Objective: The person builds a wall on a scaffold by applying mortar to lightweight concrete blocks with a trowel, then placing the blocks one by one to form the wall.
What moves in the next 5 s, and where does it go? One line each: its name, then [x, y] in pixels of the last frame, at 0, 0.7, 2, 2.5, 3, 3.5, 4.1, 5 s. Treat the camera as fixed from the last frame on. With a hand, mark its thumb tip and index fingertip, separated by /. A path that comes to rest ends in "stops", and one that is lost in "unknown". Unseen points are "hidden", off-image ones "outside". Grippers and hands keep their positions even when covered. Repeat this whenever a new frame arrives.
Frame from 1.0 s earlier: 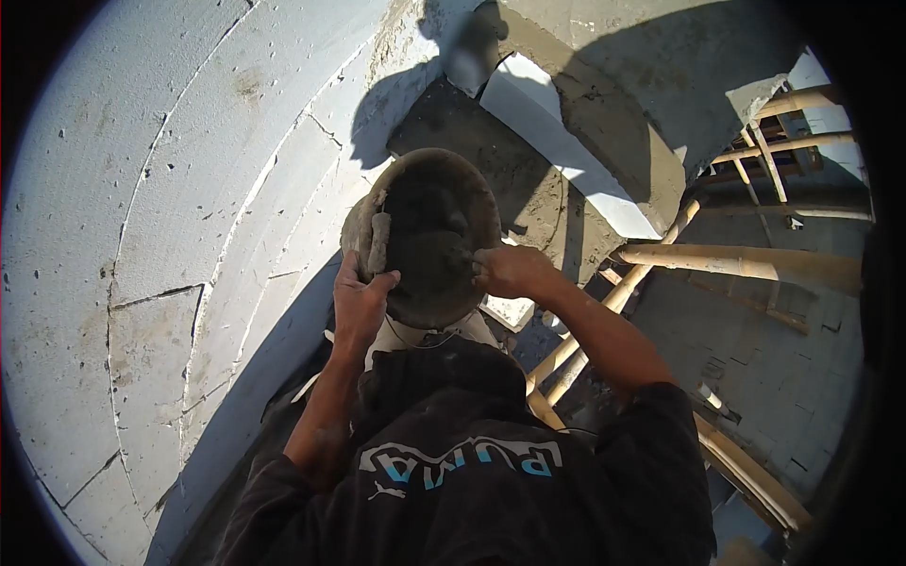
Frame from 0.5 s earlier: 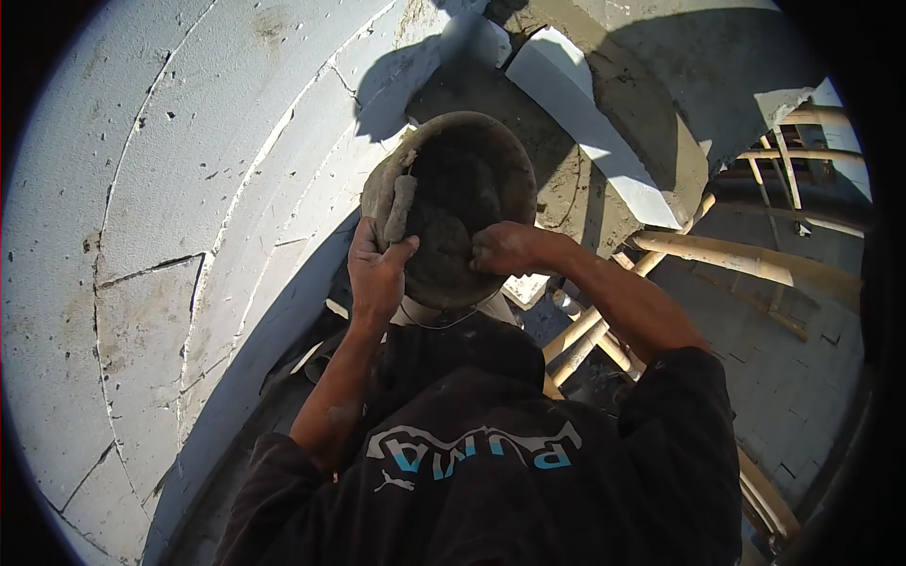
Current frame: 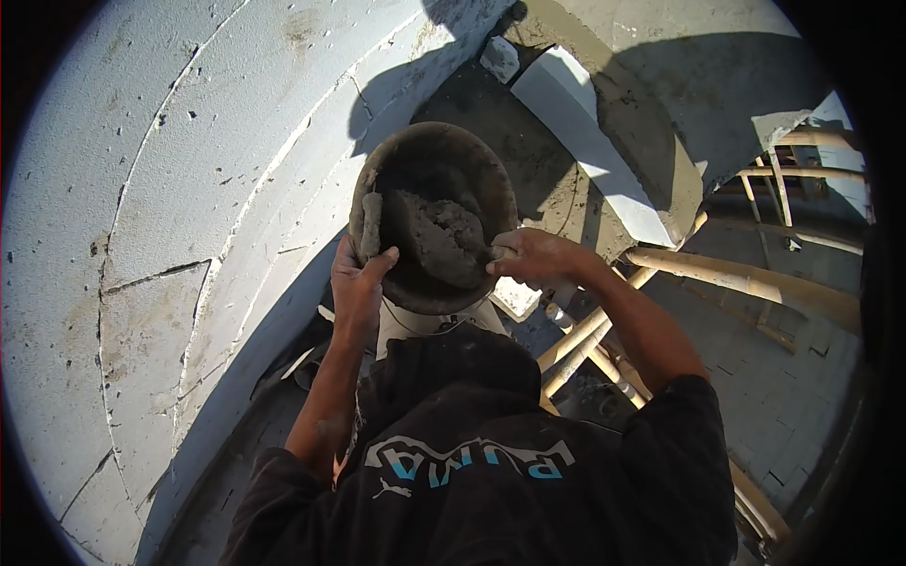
mortar bucket: [433, 216] [398, 215] [441, 184] [537, 223] [495, 223] [448, 204] [430, 183] [427, 185]
trowel with wooden handle: [460, 248] [563, 54] [618, 92] [535, 277] [508, 252] [584, 87] [580, 38] [603, 38]
left hand: [392, 252]/[380, 243] [359, 255]/[346, 240] [397, 216]/[386, 203] [533, 239]/[516, 232] [460, 233]/[450, 224] [417, 220]/[409, 210] [397, 198]/[387, 192] [395, 196]/[389, 186]
right hand: [492, 268]/[507, 270] [568, 45]/[566, 70] [613, 115]/[615, 125] [539, 295]/[539, 283] [532, 284]/[536, 284] [591, 107]/[600, 115] [578, 37]/[573, 50] [600, 37]/[605, 51]

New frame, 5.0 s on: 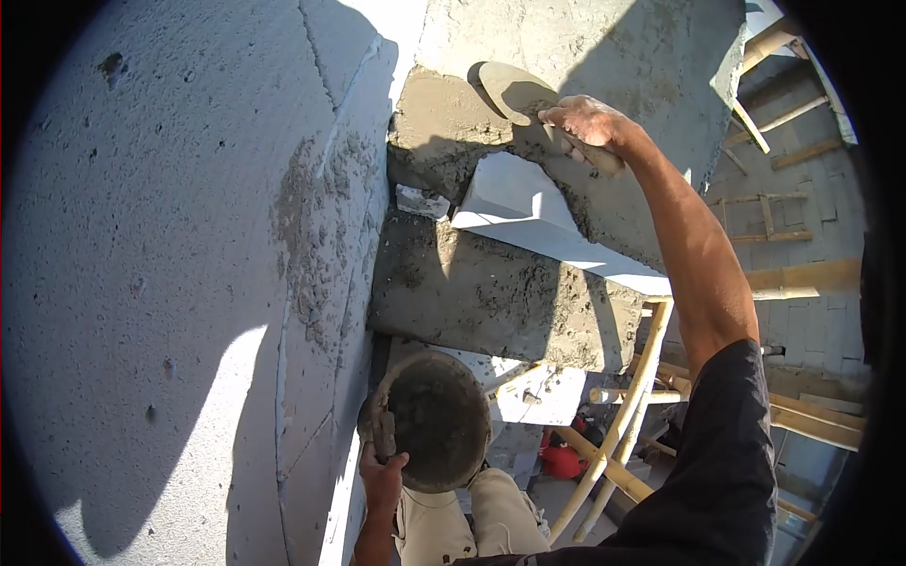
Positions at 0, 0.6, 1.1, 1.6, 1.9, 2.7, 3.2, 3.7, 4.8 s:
mortar bucket: [428, 420] [427, 417] [432, 420] [438, 420] [437, 423] [441, 423] [442, 425] [468, 439] [524, 447]
trowel with wooden handle: [539, 112] [502, 102] [587, 146] [615, 166] [650, 197] [549, 144] [654, 202] [520, 428] [562, 432]
left hand: [404, 456]/[390, 441] [402, 454]/[390, 436] [404, 455]/[390, 434] [406, 457]/[393, 435] [406, 458]/[394, 438] [408, 458]/[395, 439] [410, 460]/[397, 438] [455, 476]/[441, 475] [513, 477]/[502, 479]
right hand: [538, 115]/[550, 129] [508, 100]/[520, 112] [583, 147]/[591, 167] [618, 172]/[621, 186] [645, 189]/[640, 200] [563, 168]/[564, 170] [653, 196]/[648, 206] [545, 449]/[550, 435] [572, 441]/[575, 428]

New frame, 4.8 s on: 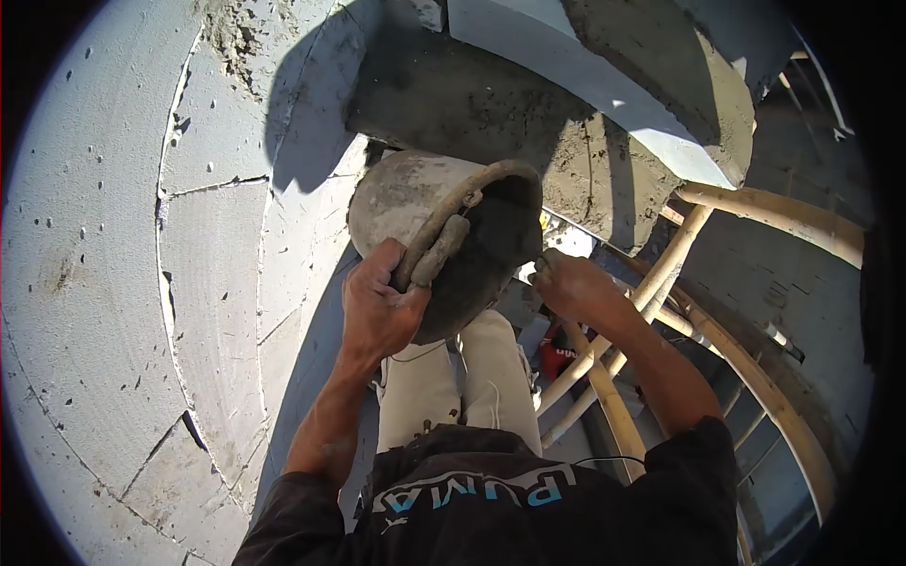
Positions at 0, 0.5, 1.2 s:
mortar bucket: [447, 241] [477, 264] [419, 229]
trowel with wooden handle: [527, 269] [474, 291] [532, 17]
left hand: [425, 280]/[409, 275] [438, 290]/[424, 284] [373, 271]/[360, 259]
right hand: [535, 282]/[546, 272] [498, 317]/[505, 310] [581, 48]/[608, 62]

